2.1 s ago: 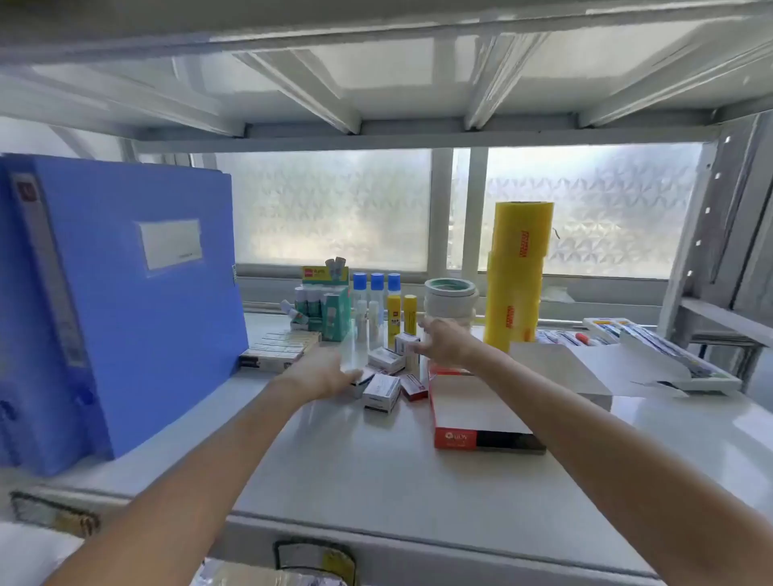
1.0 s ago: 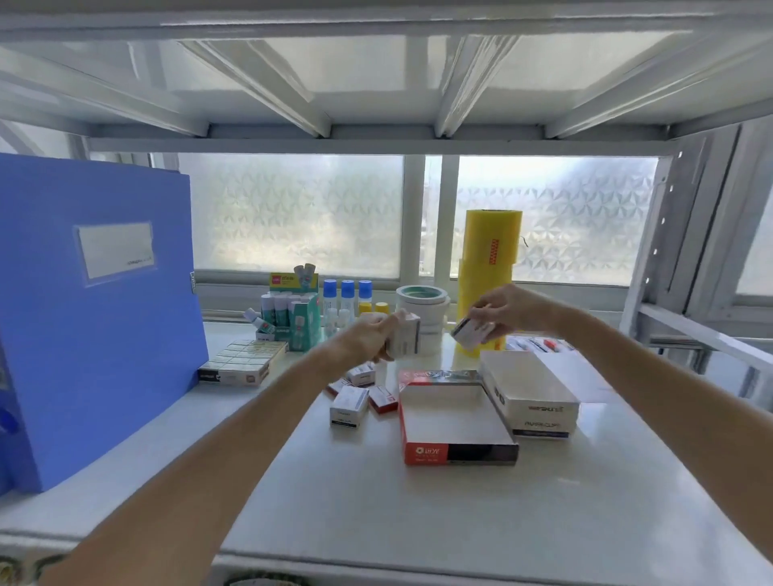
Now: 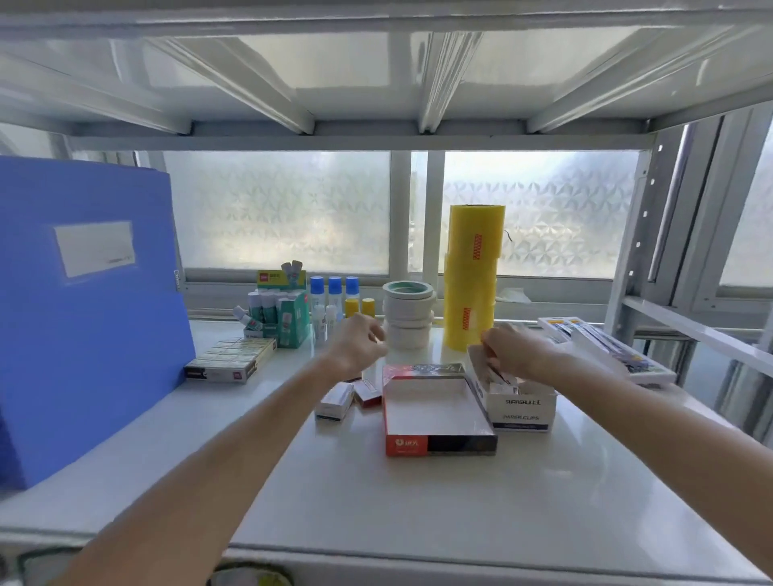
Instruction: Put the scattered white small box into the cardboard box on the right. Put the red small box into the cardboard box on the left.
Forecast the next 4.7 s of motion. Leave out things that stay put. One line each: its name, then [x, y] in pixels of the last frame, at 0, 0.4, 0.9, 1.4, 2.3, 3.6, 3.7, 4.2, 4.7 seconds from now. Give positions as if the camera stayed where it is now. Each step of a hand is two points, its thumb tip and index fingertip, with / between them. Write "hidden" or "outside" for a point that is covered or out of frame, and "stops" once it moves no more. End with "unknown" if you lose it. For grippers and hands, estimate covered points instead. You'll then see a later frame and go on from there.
small white box: [335, 401] [336, 397] [350, 358] [527, 383] hidden [519, 389] stops
small white box: [344, 367] [344, 367] [405, 328] hidden hidden [488, 365] stops
small red box: [367, 391] [367, 391] [367, 391] [367, 391] [387, 344] [410, 406] stops
small red box: [321, 382] [321, 382] [321, 382] [321, 382] [346, 364] [389, 404] stops
left hand: [388, 348]/[385, 344] [363, 400]/[326, 398] [358, 363]/[346, 353] [520, 391]/[513, 377] [354, 348]/[358, 360] [388, 415]/[388, 391] stops
right hand: [496, 357]/[499, 364] [367, 348]/[375, 343] [392, 318]/[391, 311] [507, 372]/[503, 364] [377, 329]/[381, 353] [403, 418]/[396, 376] stops

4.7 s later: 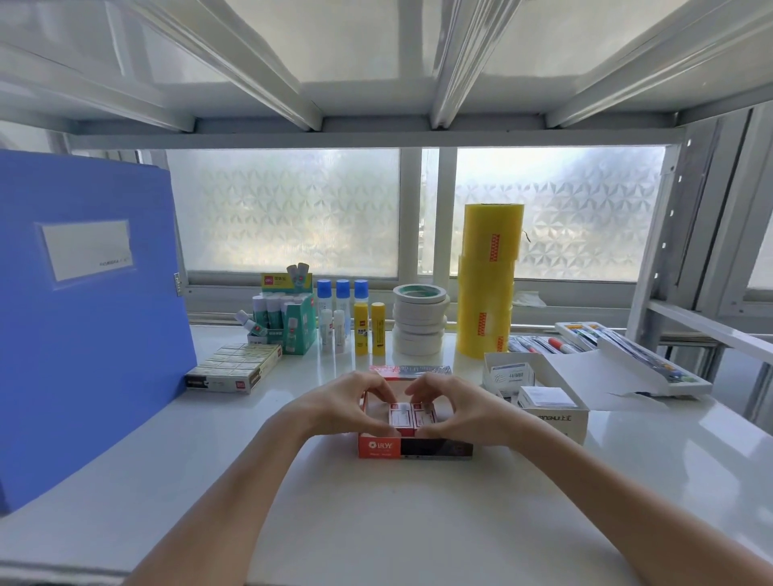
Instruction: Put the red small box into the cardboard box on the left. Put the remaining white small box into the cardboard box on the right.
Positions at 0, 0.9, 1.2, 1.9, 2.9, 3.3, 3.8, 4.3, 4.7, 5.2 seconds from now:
small white box: [511, 376] [511, 376] [513, 378] [519, 384] [531, 385] [533, 380] [527, 367] [526, 361] [527, 361] [534, 344]
left hand: [396, 427]/[397, 400] [397, 428]/[398, 400] [409, 385]/[405, 359] [530, 378]/[505, 372] [509, 385]/[514, 354] [493, 391]/[510, 362] [542, 391]/[519, 358] [573, 383]/[517, 342] [558, 392]/[518, 346] [545, 380]/[516, 325]
right hand: [414, 430]/[406, 390] [414, 431]/[407, 391] [453, 366]/[444, 340] [538, 396]/[523, 382] [529, 403]/[519, 383] [536, 396]/[522, 370] [537, 386]/[525, 357] [524, 370]/[515, 361] [538, 379]/[516, 357] [519, 368]/[521, 340]

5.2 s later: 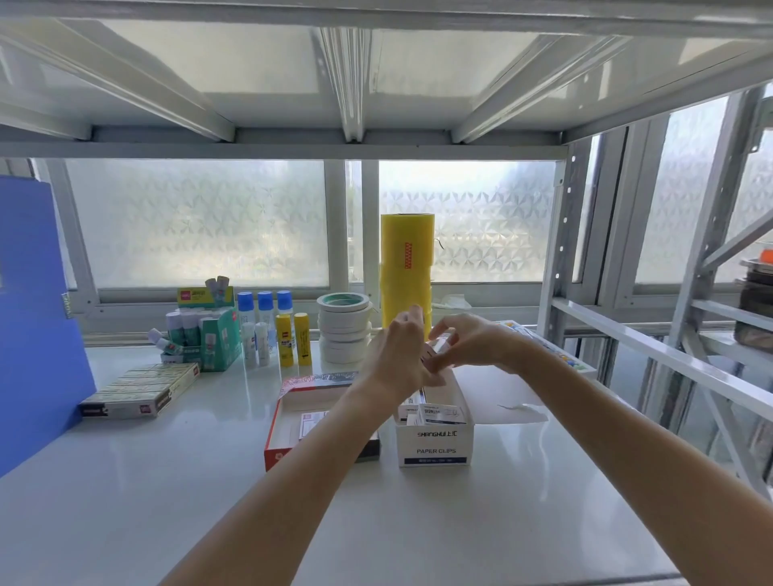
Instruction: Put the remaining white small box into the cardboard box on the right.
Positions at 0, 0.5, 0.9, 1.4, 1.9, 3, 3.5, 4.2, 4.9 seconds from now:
small white box: [443, 413] [443, 413] [443, 413] [443, 413] [437, 416] [472, 384] [463, 382] [454, 383] [465, 379]
small white box: [440, 346] [436, 380] [432, 390] hidden hidden hidden hidden hidden hidden
left hand: [446, 379]/[421, 329] [416, 404]/[423, 390] [407, 404]/[414, 390] [411, 394]/[414, 383] [408, 406]/[417, 394] [422, 426]/[403, 412] [417, 420]/[409, 398] [415, 422]/[408, 396] [411, 420]/[414, 401]
right hand: [425, 370]/[430, 343] [443, 403]/[434, 372] [444, 397]/[431, 389] [436, 407]/[425, 394] [437, 420]/[420, 401] [449, 368]/[456, 371] [461, 398]/[448, 367] [449, 402]/[436, 363] [452, 394]/[446, 384]

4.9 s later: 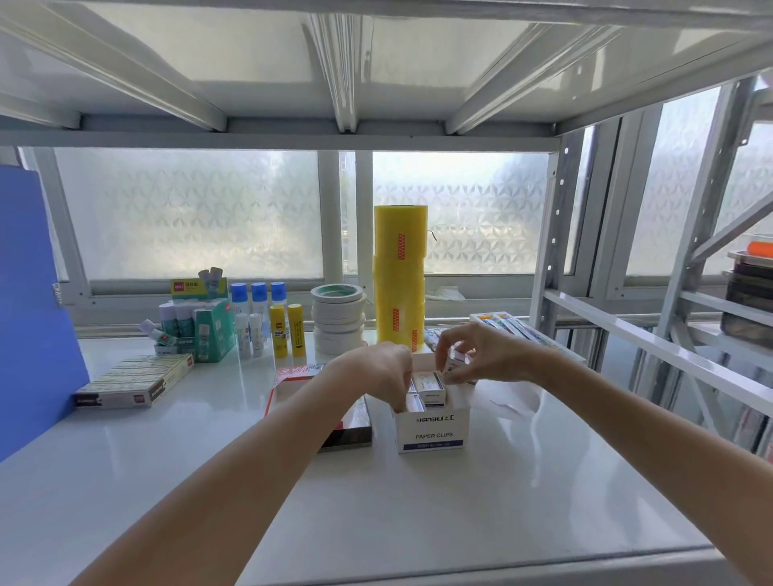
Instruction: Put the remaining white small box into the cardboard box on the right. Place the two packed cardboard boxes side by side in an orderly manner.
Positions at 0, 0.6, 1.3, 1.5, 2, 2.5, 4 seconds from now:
small white box: [455, 367] [446, 351] [438, 398] [437, 399] [435, 397] [435, 397] hidden
white paper clips carton: [431, 412] [431, 412] [431, 412] [431, 412] [431, 412] [431, 412] [404, 403]
left hand: [403, 407]/[406, 390] [403, 406]/[406, 391] [403, 408]/[401, 391] [403, 409]/[404, 378] [402, 407]/[405, 389] [406, 408]/[407, 388] [295, 454]/[301, 387]
right hand: [443, 382]/[437, 372] [441, 365]/[436, 342] [443, 414]/[431, 395] [441, 412]/[434, 399] [439, 408]/[433, 402] [438, 409]/[430, 404] [415, 433]/[412, 392]

